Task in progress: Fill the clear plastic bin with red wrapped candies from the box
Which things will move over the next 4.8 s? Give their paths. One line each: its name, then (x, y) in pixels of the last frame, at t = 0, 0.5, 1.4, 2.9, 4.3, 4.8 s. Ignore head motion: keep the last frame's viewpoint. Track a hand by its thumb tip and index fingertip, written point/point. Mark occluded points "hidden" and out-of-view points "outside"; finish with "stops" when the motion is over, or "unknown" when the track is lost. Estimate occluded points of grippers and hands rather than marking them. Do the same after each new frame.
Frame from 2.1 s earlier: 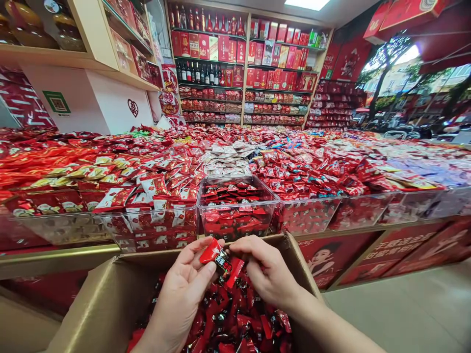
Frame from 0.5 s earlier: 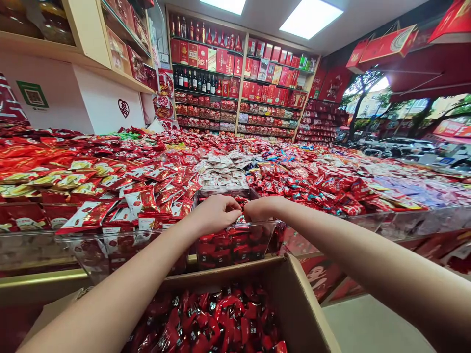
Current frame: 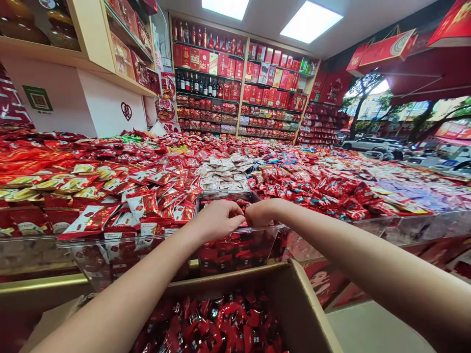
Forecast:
red and black wrapped candy: hidden hidden hidden (229, 348) (243, 279) (237, 207)
left hand: (244, 218)/(246, 223) (243, 208)/(246, 215) (242, 205)/(243, 210) outside/(227, 317) outside (216, 243)/(223, 235)
right hand: (252, 241)/(255, 238) (254, 216)/(251, 222) (252, 216)/(258, 225) (241, 346)/(242, 351) (262, 271)/(261, 275) (243, 204)/(239, 204)

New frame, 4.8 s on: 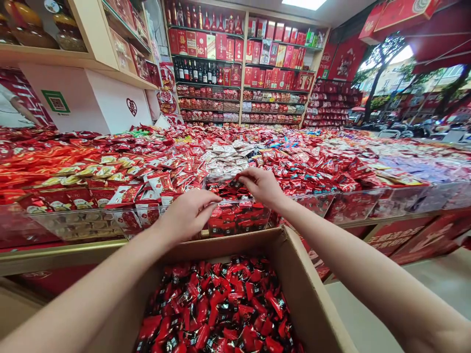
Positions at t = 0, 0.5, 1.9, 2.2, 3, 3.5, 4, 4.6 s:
red and black wrapped candy: (235, 182) (244, 180) (241, 181) (240, 184) (219, 207) (217, 211) (217, 216) hidden
left hand: (218, 207)/(224, 203) (254, 202)/(243, 219) (250, 205)/(235, 215) (253, 206)/(232, 219) (195, 203)/(196, 205) (195, 206)/(197, 205) stops
right hand: (240, 180)/(237, 180) (249, 174)/(245, 176) (247, 177)/(244, 178) (245, 179)/(243, 180) (218, 205)/(216, 206) (215, 216)/(215, 214) (216, 217)/(215, 214) (214, 198)/(218, 199)

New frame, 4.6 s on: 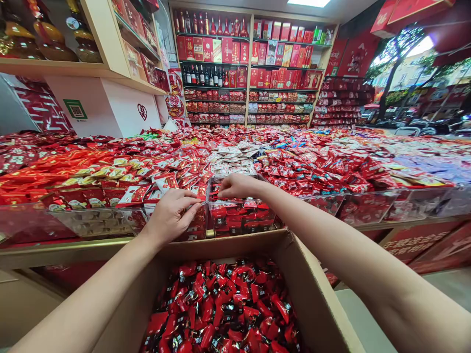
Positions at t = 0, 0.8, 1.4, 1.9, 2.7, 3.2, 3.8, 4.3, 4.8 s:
red and black wrapped candy: hidden (234, 281) (226, 275) (224, 283) (234, 210) (236, 214) (236, 215) (236, 215) hidden
left hand: (200, 205)/(202, 204) (206, 264)/(212, 250) (218, 275)/(226, 287) (219, 279)/(221, 287) (198, 261)/(198, 271) (201, 265)/(201, 276) (204, 269)/(200, 285) (207, 279)/(204, 294) (199, 341)/(200, 329)
right hand: (219, 197)/(222, 198) (235, 289)/(237, 286) (233, 269)/(239, 273) (232, 288)/(230, 281) (235, 207)/(238, 204) (236, 214)/(243, 204) (236, 215)/(238, 211) (235, 210)/(237, 209) (258, 296)/(254, 291)

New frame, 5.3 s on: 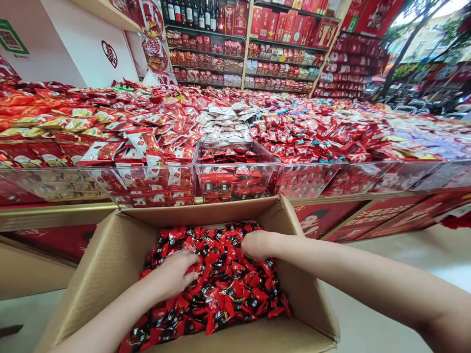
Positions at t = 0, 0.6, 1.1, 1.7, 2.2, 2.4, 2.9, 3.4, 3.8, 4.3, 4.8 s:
red and black wrapped candy: hidden (212, 252) (210, 248) (203, 237) (211, 247) (210, 251) (241, 163) (236, 176) (238, 179) stops
left hand: (196, 273)/(202, 265) (210, 246)/(216, 257) (198, 236)/(209, 233) (197, 236)/(193, 222) (217, 263)/(214, 235) (213, 265)/(210, 229) (205, 253)/(208, 233) (203, 253)/(207, 234) (204, 254)/(209, 236) (204, 256)/(210, 243) (204, 258)/(210, 247)
right hand: (255, 257)/(253, 259) (215, 249)/(222, 253) (226, 250)/(219, 255) (218, 235)/(222, 237) (211, 258)/(211, 238) (213, 250)/(213, 251) (245, 158)/(243, 157) (236, 176)/(237, 173) (239, 176)/(241, 174) (240, 180)/(240, 178) (239, 179)/(239, 179)

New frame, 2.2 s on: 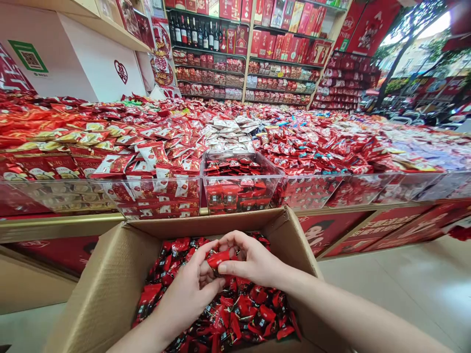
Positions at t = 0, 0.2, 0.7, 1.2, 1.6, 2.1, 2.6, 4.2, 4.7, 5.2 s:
red and black wrapped candy: (219, 259) (219, 263) (248, 174) (243, 187) (245, 189) (245, 193) stops
left hand: (226, 277)/(222, 246) (221, 278)/(217, 240) (213, 266)/(215, 244) (211, 266)/(214, 245) (212, 266)/(216, 247) (211, 269)/(217, 255) (211, 270)/(216, 258) (210, 332)/(218, 323) (222, 305)/(226, 269) (217, 284)/(218, 257)
right hand: (220, 271)/(219, 250) (223, 263)/(222, 264) (251, 169)/(249, 168) (243, 187)/(244, 184) (247, 187)/(247, 185) (247, 190)/(247, 189) (246, 190)/(246, 189) unknown

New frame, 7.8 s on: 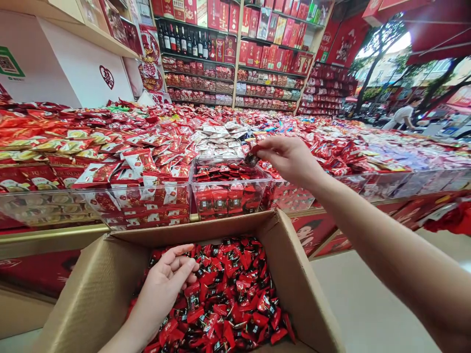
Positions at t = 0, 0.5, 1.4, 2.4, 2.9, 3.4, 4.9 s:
red and black wrapped candy: (252, 159) (251, 189) (250, 190) (251, 170) (257, 172) (246, 183) (239, 186)
left hand: (195, 257)/(193, 248) (195, 259)/(192, 249) (198, 260)/(195, 251) (225, 188)/(229, 185) (237, 195)/(233, 193) (244, 192)/(234, 194) (237, 194)/(228, 193)
right hand: (258, 155)/(251, 155) (252, 181)/(244, 183) (250, 182)/(244, 184) (256, 165)/(251, 166) (261, 167)/(254, 168) (250, 177)/(241, 178) (244, 181)/(241, 185)

